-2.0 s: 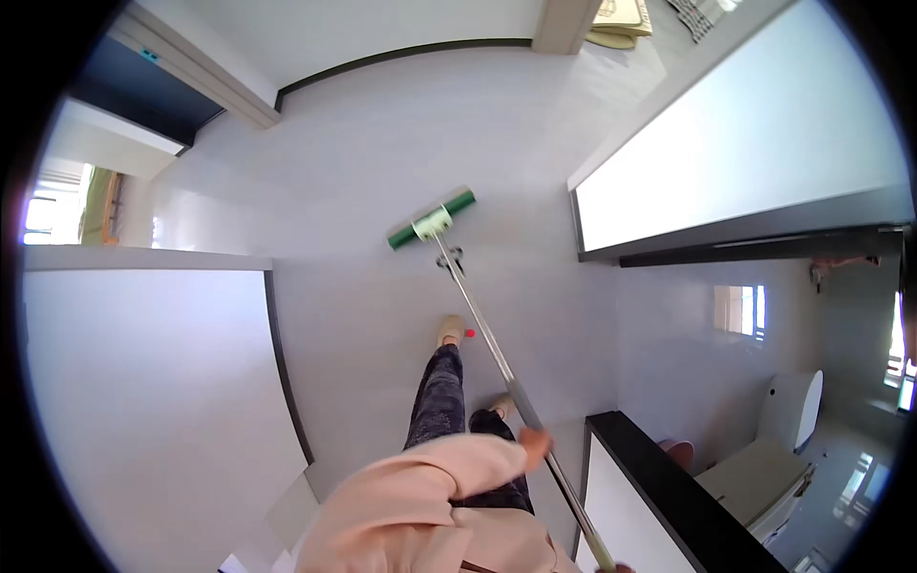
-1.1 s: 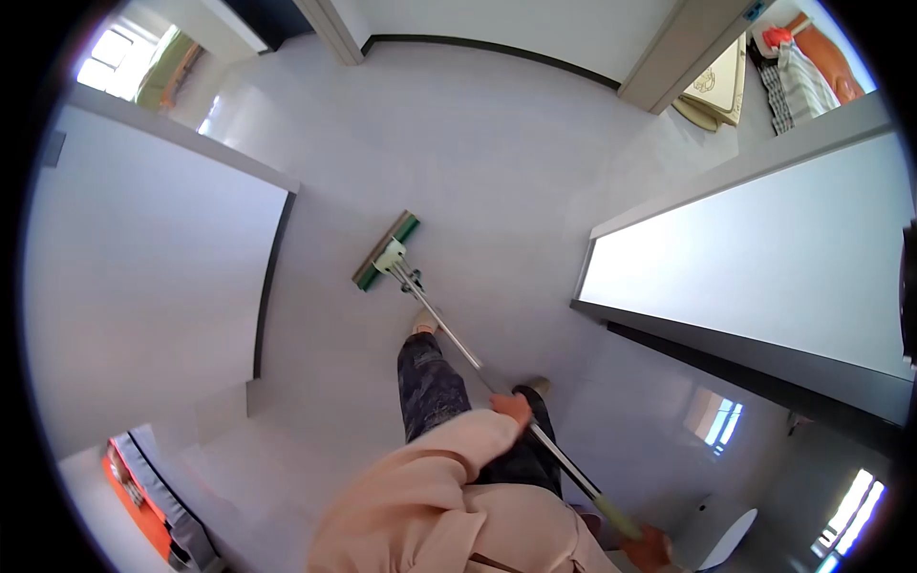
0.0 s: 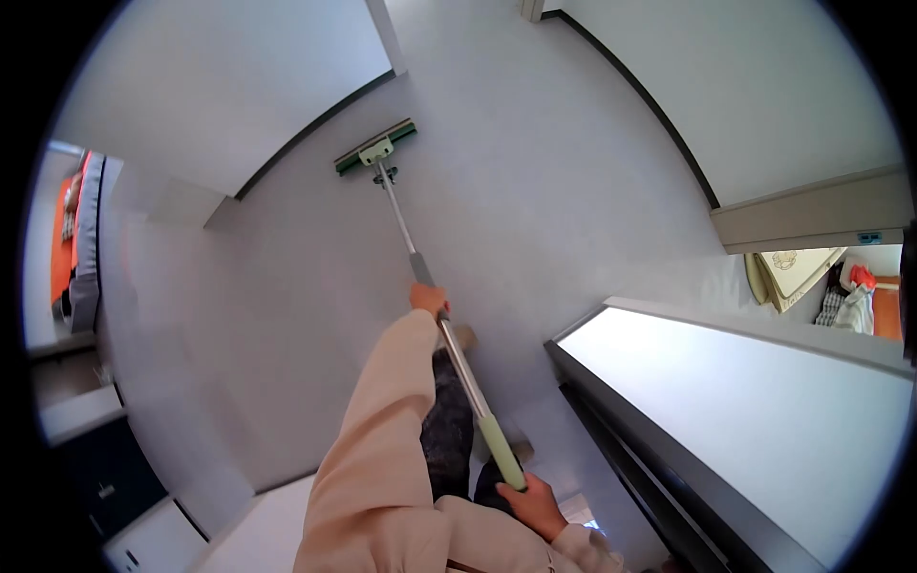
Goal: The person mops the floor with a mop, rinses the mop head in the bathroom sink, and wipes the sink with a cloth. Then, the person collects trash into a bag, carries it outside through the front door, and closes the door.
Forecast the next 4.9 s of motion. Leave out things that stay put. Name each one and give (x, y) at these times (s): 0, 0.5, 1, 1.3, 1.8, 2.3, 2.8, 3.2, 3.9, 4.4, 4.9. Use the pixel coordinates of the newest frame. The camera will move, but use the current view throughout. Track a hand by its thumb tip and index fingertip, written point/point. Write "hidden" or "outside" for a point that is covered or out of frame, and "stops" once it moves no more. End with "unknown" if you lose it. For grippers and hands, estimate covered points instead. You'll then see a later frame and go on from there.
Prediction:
green sponge mop: (414, 255) (480, 318) (532, 368) (542, 389) (553, 502) (555, 559) outside outside outside outside outside

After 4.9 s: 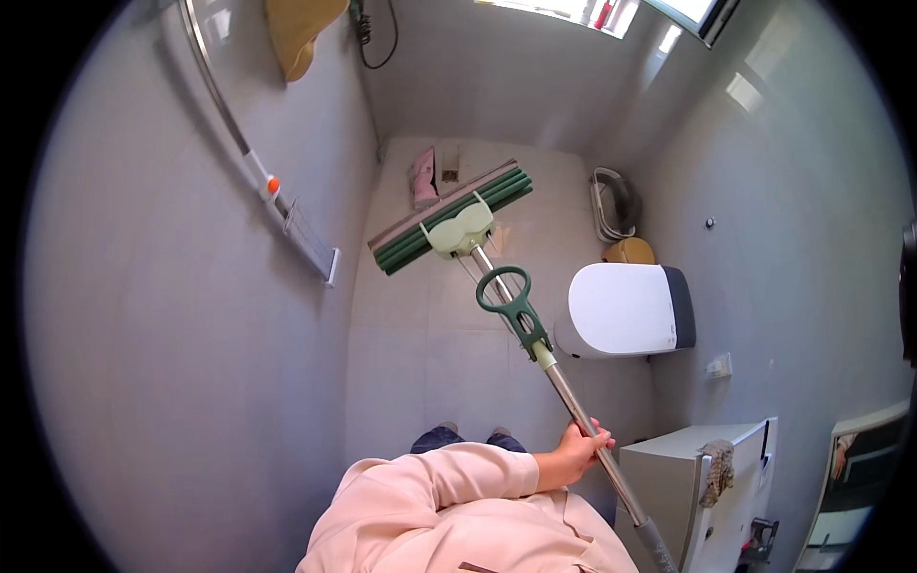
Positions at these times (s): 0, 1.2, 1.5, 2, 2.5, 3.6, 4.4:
green sponge mop: (556, 378) (617, 372) (571, 414) (640, 504) outside outside (682, 567)
metal faucet handle: hidden hidden (776, 523) (776, 523) (776, 523) (763, 486) (758, 480)
left hand: (607, 432)/(597, 421) (646, 462)/(631, 450) (610, 502)/(606, 484) outside outside (735, 497)/(745, 498) (699, 536)/(704, 528)
right hand: (701, 570)/(724, 570) outside outside unknown

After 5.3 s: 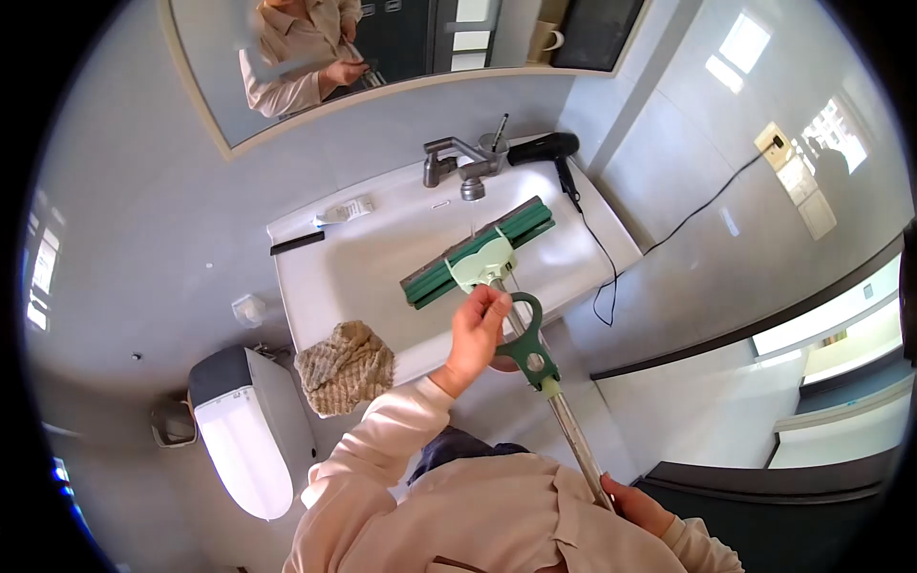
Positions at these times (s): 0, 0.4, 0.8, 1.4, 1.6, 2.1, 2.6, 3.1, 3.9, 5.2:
green sponge mop: (552, 390) (521, 389) (533, 389) (532, 393) (536, 393) (546, 393) (556, 399) (602, 402) (597, 399) (547, 398)
left hand: (507, 296)/(506, 305) (514, 309)/(506, 307) (500, 275)/(505, 291) (506, 287)/(504, 293) (508, 289)/(512, 306) (584, 386)/(581, 375) (512, 295)/(510, 307) (624, 360)/(616, 352) (604, 343)/(600, 338) (500, 296)/(497, 306)
right hand: (604, 475)/(584, 495) (577, 480)/(553, 490) (582, 494)/(562, 511) (577, 491)/(561, 503) (584, 492)/(564, 503) (575, 480)/(553, 491) (601, 466)/(581, 485) (602, 454)/(585, 472) (605, 453)/(588, 471) (598, 463)/(576, 481)

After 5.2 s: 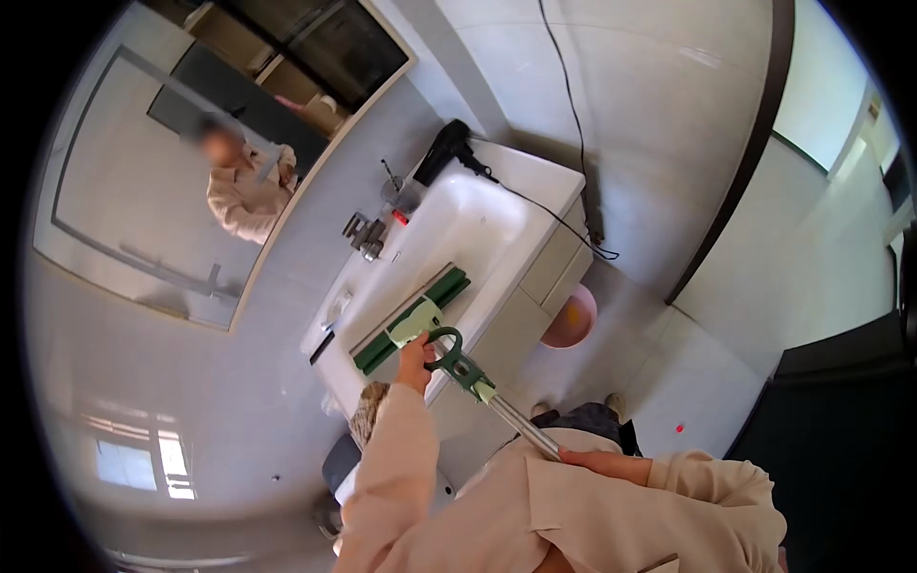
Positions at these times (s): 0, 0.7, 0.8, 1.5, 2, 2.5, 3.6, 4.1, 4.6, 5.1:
green sponge mop: (487, 393) (488, 391) (488, 390) (459, 349) (409, 319) (409, 324) (448, 365) (464, 360) (445, 372) (466, 373)
left hand: (423, 321)/(425, 330) (409, 321)/(413, 328) (416, 321)/(421, 329) (385, 343)/(395, 334) (439, 312)/(437, 301) (426, 296)/(424, 286) (416, 343)/(430, 344) (405, 295)/(423, 306) (401, 356)/(409, 360) (398, 301)/(415, 309)
right hand: (556, 444)/(548, 465) (554, 448)/(555, 472) (558, 450)/(555, 474) (515, 426)/(516, 461) (416, 434)/(409, 442) (398, 436)/(391, 446) (534, 414)/(538, 446) (546, 430)/(551, 465) (542, 427)/(546, 459) (555, 437)/(551, 468)

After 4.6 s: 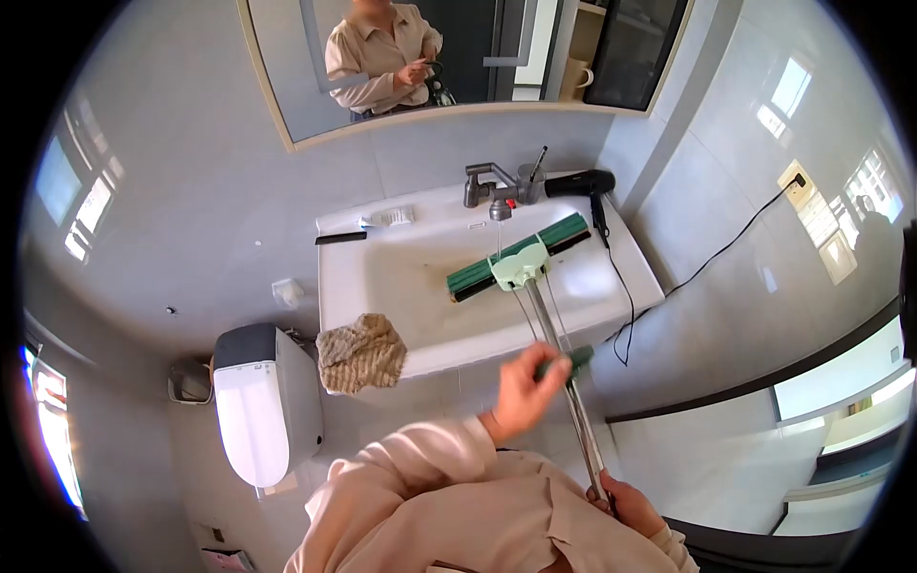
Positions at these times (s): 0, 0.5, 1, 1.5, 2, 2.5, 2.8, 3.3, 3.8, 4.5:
green sponge mop: (570, 384) (562, 391) (550, 395) (583, 412) (536, 408) (580, 418) (540, 412) (593, 411) (547, 381) (553, 341)
left hand: (559, 348)/(555, 355) (530, 283)/(532, 300) (540, 287)/(535, 296) (594, 353)/(594, 345) (502, 295)/(503, 303) (583, 347)/(574, 346) (520, 298)/(514, 307) (593, 378)/(587, 370) (494, 281)/(496, 289) (498, 191)/(511, 176)
right hand: (603, 468)/(592, 495) (602, 480)/(589, 504) (569, 474)/(545, 485) (584, 478)/(564, 494) (579, 485)/(556, 498) (580, 482)/(555, 499) (567, 488)/(541, 502) (589, 479)/(575, 508) (571, 492)/(561, 502) (517, 458)/(510, 467)

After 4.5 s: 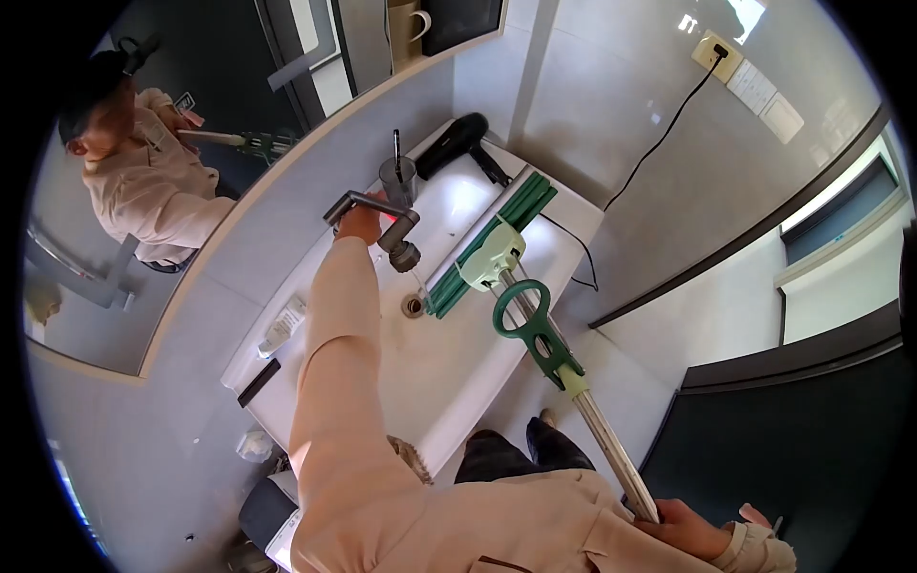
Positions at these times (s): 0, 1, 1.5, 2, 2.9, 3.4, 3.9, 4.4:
green sponge mop: (575, 384) (631, 440) (666, 476) (643, 557) (610, 572) (551, 556) outside outside
left hand: (373, 215)/(376, 189) (538, 360)/(540, 367) (657, 514)/(650, 500) (623, 572)/(615, 565) outside/(540, 559) (495, 485)/(546, 484) outside outside
right hand: (631, 522)/(625, 525) (682, 504)/(681, 524) (687, 500)/(684, 513) unknown

